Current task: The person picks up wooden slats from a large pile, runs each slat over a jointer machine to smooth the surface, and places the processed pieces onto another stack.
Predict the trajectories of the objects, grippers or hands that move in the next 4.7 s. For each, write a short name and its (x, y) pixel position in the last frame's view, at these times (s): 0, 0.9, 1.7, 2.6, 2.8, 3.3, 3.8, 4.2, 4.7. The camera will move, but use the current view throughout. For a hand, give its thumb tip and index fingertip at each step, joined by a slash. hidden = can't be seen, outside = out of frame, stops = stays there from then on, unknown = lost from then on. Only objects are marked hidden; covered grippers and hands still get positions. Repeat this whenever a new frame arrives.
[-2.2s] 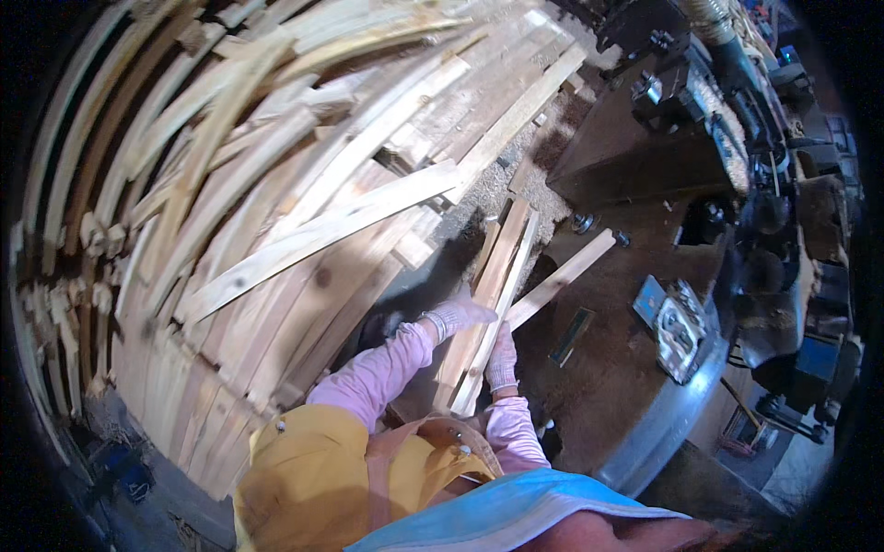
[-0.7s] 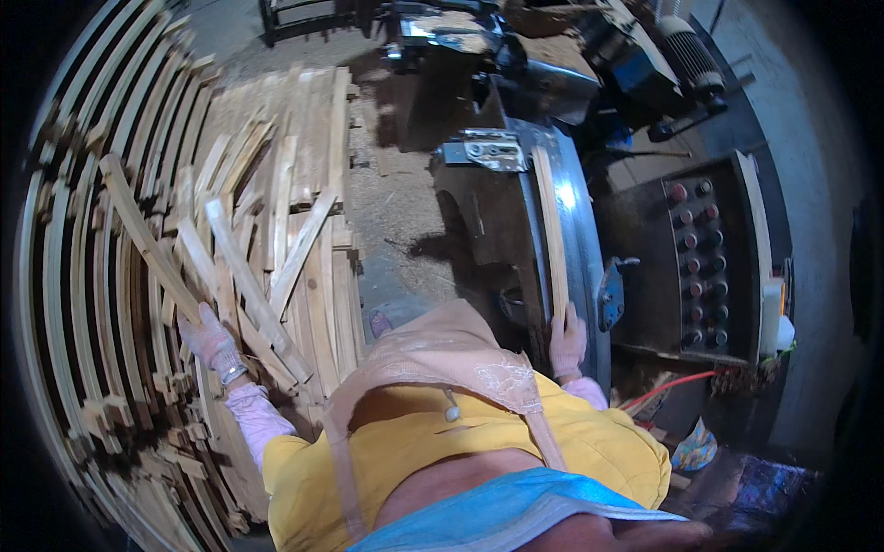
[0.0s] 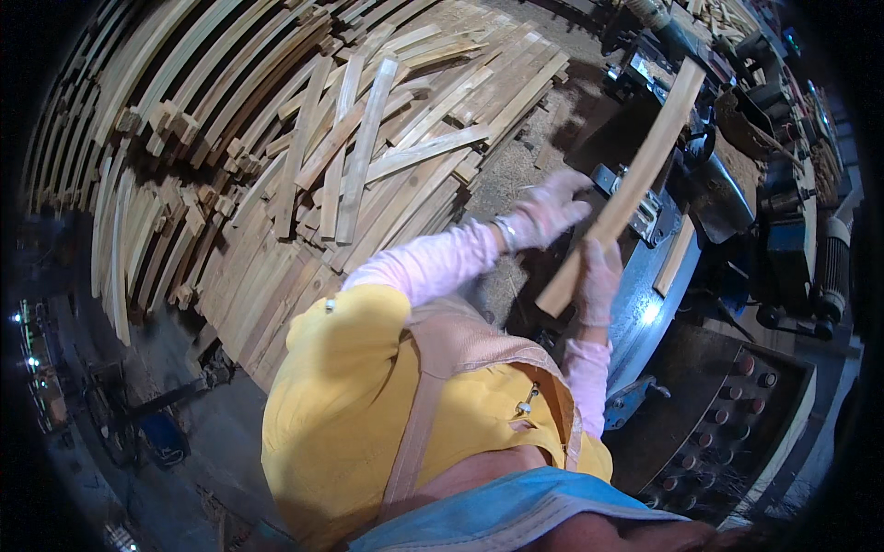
tan wooden slat: (624, 190) (663, 261) hidden hidden hidden hidden hidden hidden hidden
pale wooden slat: (365, 148) (468, 131) (677, 251) (663, 273) (679, 233) (679, 233) (679, 233) hidden hidden
pale wooden slat: (338, 145) (338, 145) (342, 118) (337, 117) (394, 110) (640, 314) (624, 344) (643, 301) (669, 251)
pale wooden slat: (414, 155) (414, 155) (414, 155) (414, 155) (414, 155) (414, 155) (433, 151) (444, 132) (494, 123)
left hand: (572, 204)/(567, 173) (467, 130)/(466, 118) (363, 150)/(348, 141) (338, 168)/(318, 159) (407, 148)/(400, 144) (405, 185)/(389, 158) (386, 180)/(378, 158) (401, 169)/(389, 147) (505, 160)/(498, 169)
right hand: (591, 245)/(593, 232) (603, 216)/(601, 210) (660, 278)/(664, 275) (641, 313)/(648, 310) (631, 211)/(634, 208) (598, 366)/(612, 360) (583, 392)/(595, 390) (590, 365)/(607, 354) (634, 232)/(638, 221)

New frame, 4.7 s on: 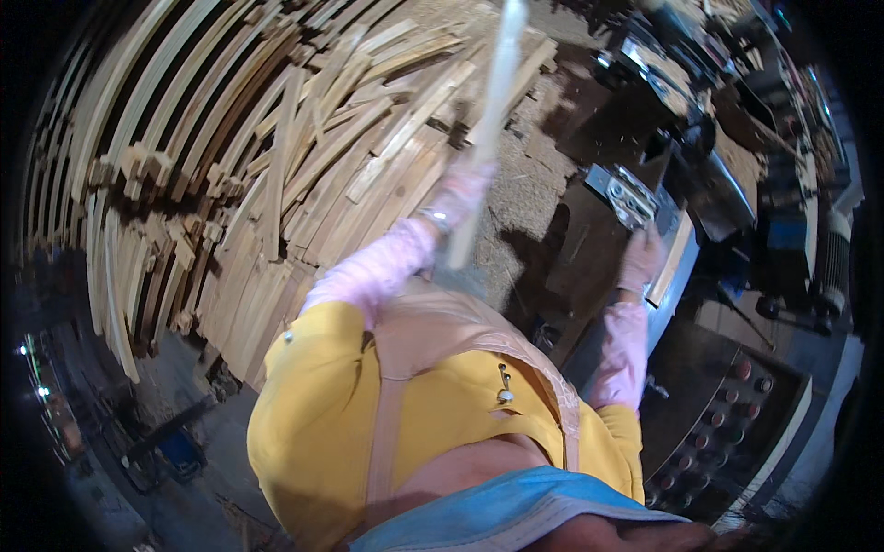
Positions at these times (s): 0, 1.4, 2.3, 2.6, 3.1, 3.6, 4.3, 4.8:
pale wooden slat: (489, 131) (632, 233) (666, 250) hidden hidden hidden hidden hidden
knotty wooden slat: hidden hidden (534, 150) (663, 291) (682, 237) hidden hidden hidden
tan wooden slat: hidden hidden hidden hidden (405, 76) (654, 258) (682, 259) hidden
light brown wooden slat: (280, 163) (280, 163) (280, 163) (280, 163) (419, 83) (553, 128) (589, 145) (655, 298)
pale wooden slat: hidden hidden hidden hidden (341, 68) (341, 68) (341, 68) (389, 47)
left hand: (501, 168)/(494, 176) (363, 145)/(342, 131) (505, 213)/(499, 200) (330, 139)/(300, 128) (391, 170)/(378, 167) (527, 213)/(520, 209) (538, 225)/(543, 202) (345, 108)/(324, 90)
right hand: (636, 238)/(641, 226) (616, 277)/(623, 266) (535, 179)/(529, 177) (618, 342)/(630, 336) (660, 226)/(660, 220) (605, 312)/(630, 307) (575, 176)/(575, 170) (630, 339)/(638, 339)

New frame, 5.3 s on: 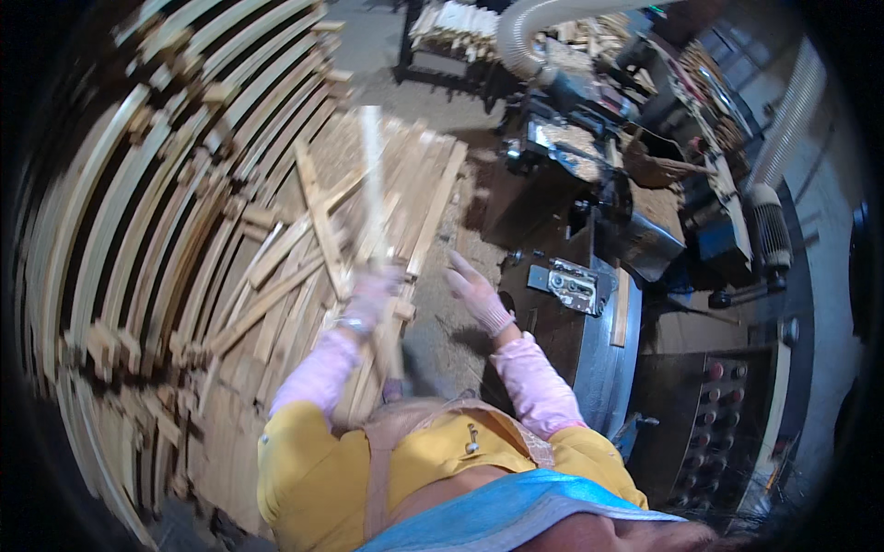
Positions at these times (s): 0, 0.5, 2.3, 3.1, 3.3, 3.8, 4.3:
pale wooden slat: (374, 228) (608, 351) hidden hidden hidden hidden hidden
yellowish wooden slat: (320, 218) (319, 203) (613, 297) hidden hidden hidden hidden
tan wooden slat: (307, 225) (307, 225) (488, 286) (617, 316) hidden hidden hidden
dark-edged wooden slat: (268, 301) (268, 301) (268, 301) (374, 240) (492, 275) (618, 326) (616, 304)
pale wooden slat: hidden hidden (293, 268) (293, 268) (293, 268) (296, 257) (505, 257)
left hand: (393, 278)/(393, 284) (351, 255)/(315, 234) (464, 306)/(460, 305) (376, 253)/(374, 251) (468, 259)/(464, 249) (287, 299)/(265, 291) (489, 304)/(488, 288)
right hand: (459, 280)/(460, 261) (596, 381)/(618, 366) (495, 287)/(491, 287) (571, 266)/(574, 255) (506, 319)/(503, 305) (605, 376)/(611, 377) (511, 319)/(508, 307)

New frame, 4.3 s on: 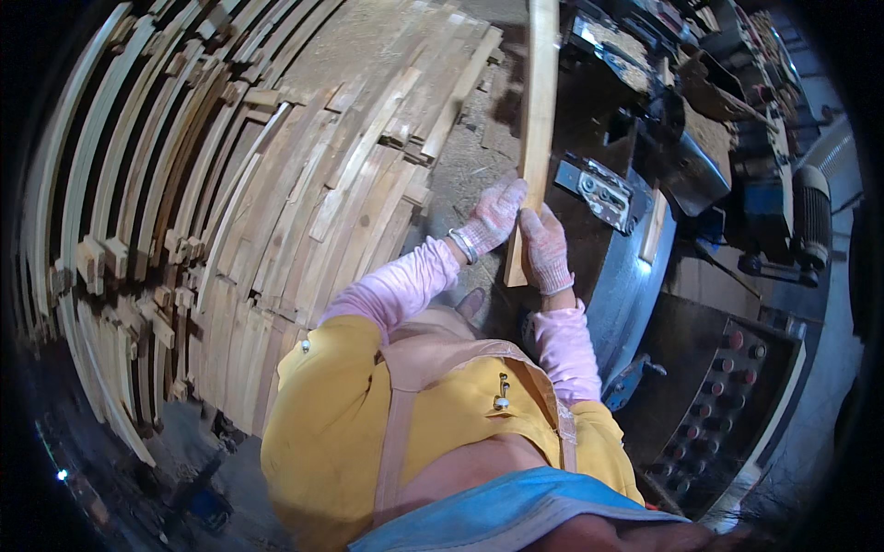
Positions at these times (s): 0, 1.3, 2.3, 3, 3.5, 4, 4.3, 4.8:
pale wooden slat: (535, 145) (660, 201) hidden hidden hidden hidden hidden hidden
whitish wooden slat: (363, 152) (363, 152) (642, 251) (647, 247) hidden hidden hidden hidden
tan wooden slat: hidden hidden hidden (394, 175) (627, 297) (620, 234) (620, 234) hidden
pale wooden slat: hidden hidden hidden (291, 201) (305, 187) (501, 165) (612, 246) (646, 232)
left hand: (510, 195)/(511, 177) (397, 195)/(376, 171) (355, 196)/(333, 181) (439, 184)/(430, 173) (304, 230)/(278, 230) (495, 224)/(491, 230) (380, 178)/(358, 165) (298, 220)/(280, 211)
right hand: (533, 216)/(531, 202) (591, 316)/(610, 299) (608, 314)/(618, 302) (528, 196)/(533, 184) (605, 356)/(619, 351) (556, 213)/(557, 202) (602, 283)/(606, 279) (653, 231)/(660, 232)

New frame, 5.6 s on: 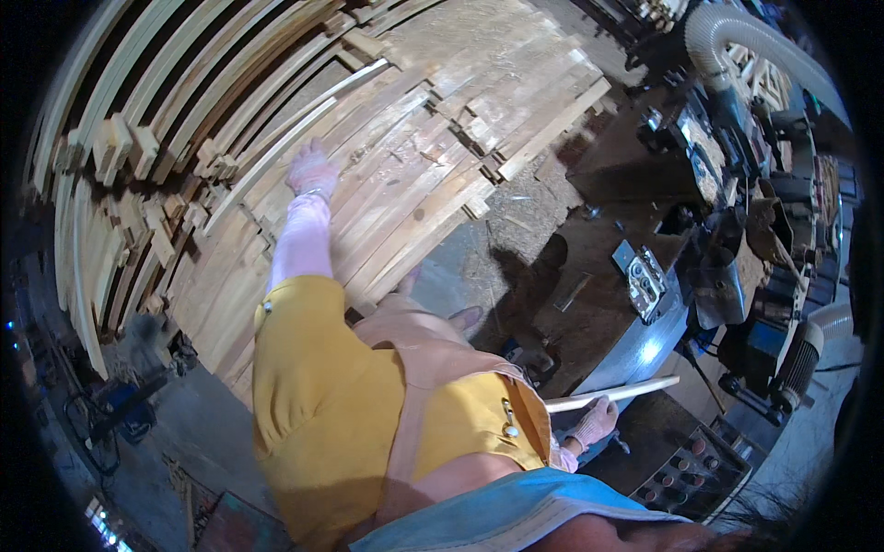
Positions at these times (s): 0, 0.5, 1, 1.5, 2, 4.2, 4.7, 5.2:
rough narrow wooden slat: (608, 395) (607, 371) (617, 367) (665, 331) hidden hidden hidden hidden
brown wooden slat: (338, 145) (361, 109) (397, 136) (562, 161) (643, 351) hidden hidden hidden
thin white wooden slat: (265, 161) (265, 161) (265, 161) (265, 161) (266, 153) (627, 374) (662, 341) hidden
thin pale wooden slat: hidden hidden hidden hidden (333, 96) (354, 148) (465, 151) (638, 355)
left hand: (333, 155)/(315, 146) (316, 171)/(302, 156) (341, 199)/(324, 186) (523, 221)/(510, 223) (304, 122)/(278, 115) (347, 186)/(320, 176) (456, 214)/(456, 212) (514, 302)/(506, 289)
right hand: (605, 396)/(603, 398) (610, 364)/(626, 362) (590, 381)/(610, 374) (649, 268)/(662, 257) (595, 393)/(605, 386) (580, 418)/(597, 417) (620, 278)/(626, 267) (598, 396)/(615, 388)

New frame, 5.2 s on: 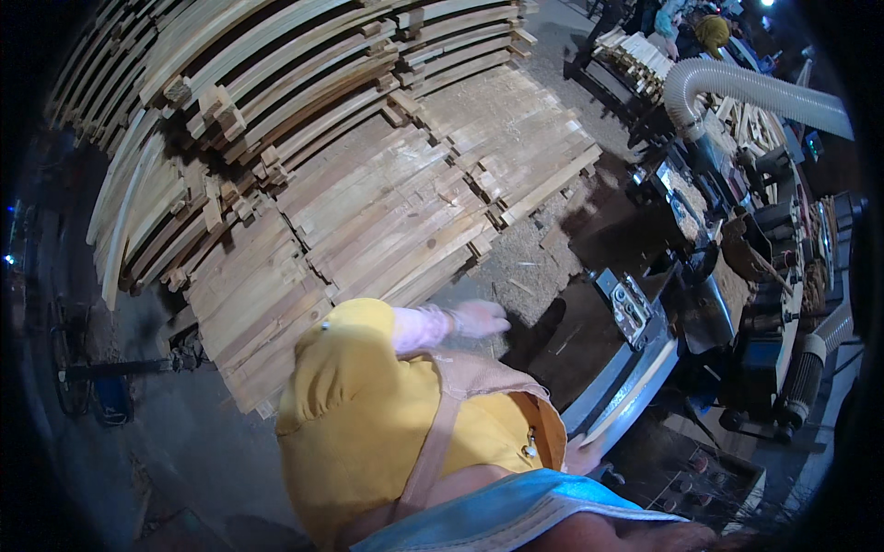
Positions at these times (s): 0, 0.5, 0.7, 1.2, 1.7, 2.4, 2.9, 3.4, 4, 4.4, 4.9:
thin pale wooden slat: (628, 393) (662, 338) hidden hidden hidden hidden hidden hidden hidden hidden hidden
layered bundle of wooden slats: (276, 62) (276, 62) (276, 62) (276, 62) (256, 38) (228, 58) (255, 108) (311, 153) (449, 191) stops
pale wooden slat: hidden hidden hidden hidden (259, 24) (241, 34) (305, 127) (369, 221) (552, 156) (567, 197) (586, 197)
left hand: (507, 327)/(501, 320) (445, 285)/(437, 279) (407, 288)/(400, 288) (245, 158)/(275, 150) (235, 136)/(256, 125) (209, 163)/(223, 153) (248, 231)/(263, 214) (316, 321)/(330, 312) (400, 337)/(386, 326) (390, 342)/(395, 329) (524, 273)/(530, 251)
right hand: (586, 429)/(604, 423) (656, 343)/(658, 342) (670, 324)/(672, 319) (459, 140)/(465, 128) (363, 40)/(388, 31) (347, 57)/(364, 61) (425, 130)/(434, 126) (466, 210)/(466, 201) (511, 253)/(513, 243) (509, 270)/(510, 271) (565, 245)/(570, 241)

